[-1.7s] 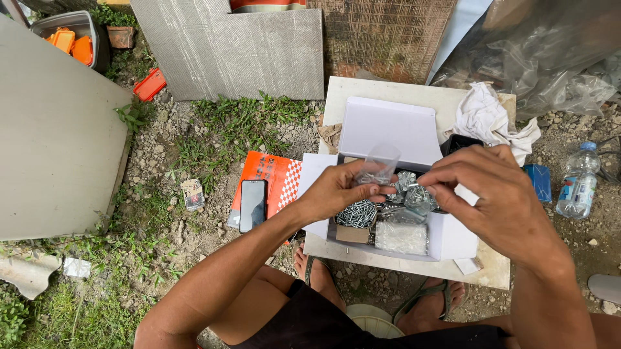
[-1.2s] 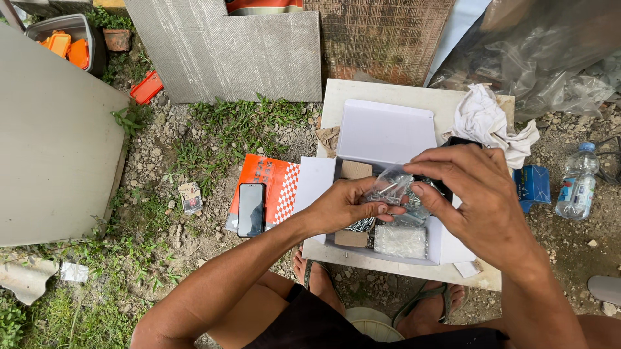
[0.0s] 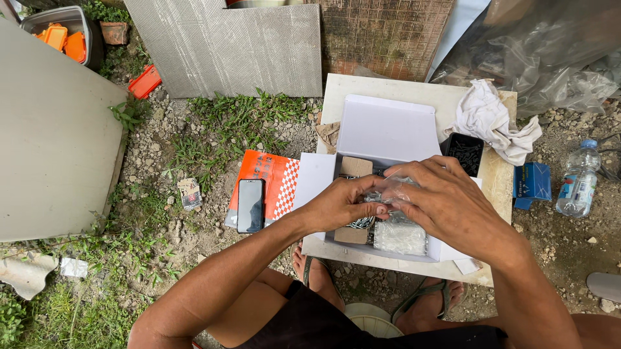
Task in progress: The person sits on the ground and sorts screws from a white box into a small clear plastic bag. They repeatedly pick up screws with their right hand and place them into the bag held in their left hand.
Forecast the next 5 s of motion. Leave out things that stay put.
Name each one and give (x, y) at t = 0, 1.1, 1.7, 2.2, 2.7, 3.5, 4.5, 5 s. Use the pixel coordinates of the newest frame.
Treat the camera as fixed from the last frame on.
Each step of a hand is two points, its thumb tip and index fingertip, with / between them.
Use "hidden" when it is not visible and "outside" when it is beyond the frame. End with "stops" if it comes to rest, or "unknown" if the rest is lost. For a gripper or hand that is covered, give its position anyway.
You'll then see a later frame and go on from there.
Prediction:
small clear plastic bag: (390, 192) (391, 190) (382, 164) (373, 163) (390, 173) (386, 167) (397, 188) (390, 181)
left hand: (385, 210)/(399, 189) (383, 205)/(398, 196) (371, 183)/(386, 167) (372, 183)/(385, 164) (382, 194)/(392, 180) (381, 194)/(392, 177) (385, 206)/(399, 191) (383, 199)/(397, 184)
right hand: (396, 205)/(385, 196) (395, 201)/(376, 186) (428, 205)/(429, 196) (357, 219)/(345, 209) (349, 212)/(347, 218) (337, 207)/(336, 208) (437, 186)/(441, 182) (446, 172)/(444, 160)

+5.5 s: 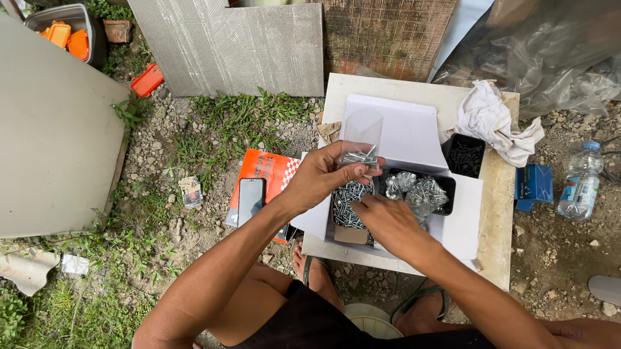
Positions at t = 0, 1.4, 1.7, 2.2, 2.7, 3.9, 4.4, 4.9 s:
small clear plastic bag: (361, 142) (384, 167) (380, 165) (376, 161) (368, 153) (386, 174) (374, 158) (379, 162)
left hand: (364, 170)/(373, 149) (382, 194)/(390, 180) (379, 192)/(388, 177) (378, 184)/(386, 165) (372, 176)/(379, 159) (381, 193)/(393, 178) (382, 186)/(391, 166) (384, 190)/(394, 168)
right hand: (368, 214)/(359, 211) (343, 212)/(343, 216) (350, 220)/(348, 216) (346, 218)/(349, 218) (385, 215)/(380, 212) (447, 177)/(445, 172) (370, 220)/(364, 215) (359, 220)/(354, 219)

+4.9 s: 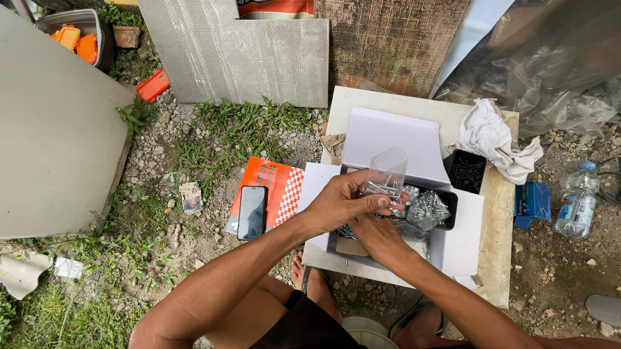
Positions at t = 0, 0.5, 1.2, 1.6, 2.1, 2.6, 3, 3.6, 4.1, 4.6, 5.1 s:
small clear plastic bag: (386, 175) (388, 179) (388, 181) (389, 179) (387, 175) (376, 169) (396, 197) (400, 204) (402, 215) (399, 209) (398, 219)
left hand: (391, 203)/(401, 182) (390, 205)/(399, 187) (392, 208)/(401, 189) (391, 207)/(400, 188) (390, 202)/(398, 183) (381, 191)/(389, 174) (388, 215)/(398, 200) (393, 221)/(406, 207) (395, 228)/(397, 220) (393, 221)/(395, 213) (393, 237)/(401, 229)
right hand: (362, 231)/(356, 230) (351, 231)/(348, 229) (353, 226)/(351, 230) (365, 236)/(362, 235) (369, 238)/(363, 233) (392, 243)/(388, 243) (455, 221)/(449, 215) (429, 226)/(420, 203) (395, 238)/(390, 213) (401, 228)/(388, 203) (400, 237)/(393, 225)

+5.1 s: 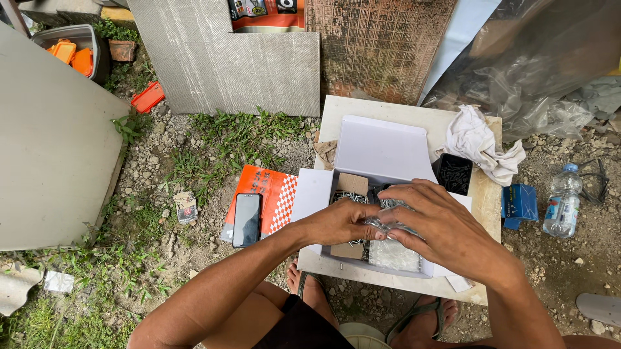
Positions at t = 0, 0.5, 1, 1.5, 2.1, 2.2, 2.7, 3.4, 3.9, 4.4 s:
small clear plastic bag: (388, 219) (388, 219) (388, 219) (389, 219) (388, 205) (386, 212) (387, 219) (375, 186) stops
left hand: (384, 237)/(392, 230) (385, 237)/(393, 226) (385, 236)/(393, 228) (386, 244)/(392, 229) (382, 221)/(395, 204) (379, 225)/(391, 209) (385, 237)/(389, 229) (379, 203)/(389, 188) (384, 212)/(390, 193) (383, 210)/(388, 193)
right hand: (390, 235)/(383, 224) (390, 229)/(395, 222) (388, 237)/(386, 217) (391, 235)/(383, 221) (421, 216)/(423, 210) (413, 226)/(414, 204) (401, 233)/(410, 229) (377, 255)/(375, 260) (355, 240)/(349, 235) (351, 241)/(348, 236)

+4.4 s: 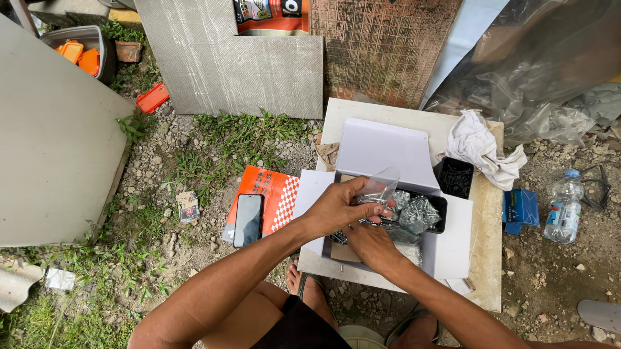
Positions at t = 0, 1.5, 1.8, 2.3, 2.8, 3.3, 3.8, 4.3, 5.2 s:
small clear plastic bag: (378, 191) (383, 190) (378, 184) (376, 180) (387, 201) (398, 218) (387, 199) (379, 181) (384, 191)
left hand: (384, 211)/(389, 195) (384, 214)/(395, 193) (382, 211)/(391, 186) (378, 206)/(387, 185) (379, 222)/(393, 202) (389, 235)/(405, 217) (379, 218)/(394, 200) (383, 203)/(392, 186) (388, 214)/(396, 197)
right hand: (351, 242)/(349, 238) (346, 242)/(343, 238) (349, 240)/(344, 235) (347, 245)/(347, 239) (427, 230)/(426, 216) (424, 217)/(419, 203) (441, 207)/(435, 186) (367, 239)/(369, 238) (346, 226)/(344, 228)

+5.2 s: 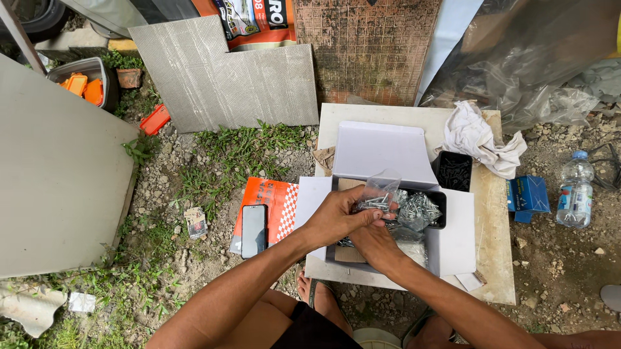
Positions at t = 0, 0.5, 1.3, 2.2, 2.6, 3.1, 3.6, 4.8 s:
small clear plastic bag: (378, 193) (378, 191) (394, 177) (439, 187) (420, 195) (401, 196) (404, 234) (402, 186)
left hand: (383, 216)/(391, 198) (384, 214)/(391, 197) (392, 201)/(401, 180) (431, 207)/(446, 191) (415, 210)/(427, 194) (403, 215)/(408, 204) (397, 248)/(414, 235) (407, 209)/(415, 194)
right hand: (349, 230)/(347, 231) (349, 237)/(349, 241) (458, 197)/(447, 180) (478, 216)/(451, 186) (428, 211)/(417, 197) (408, 209)/(407, 204) (415, 293)/(408, 279) (360, 244)/(355, 243)

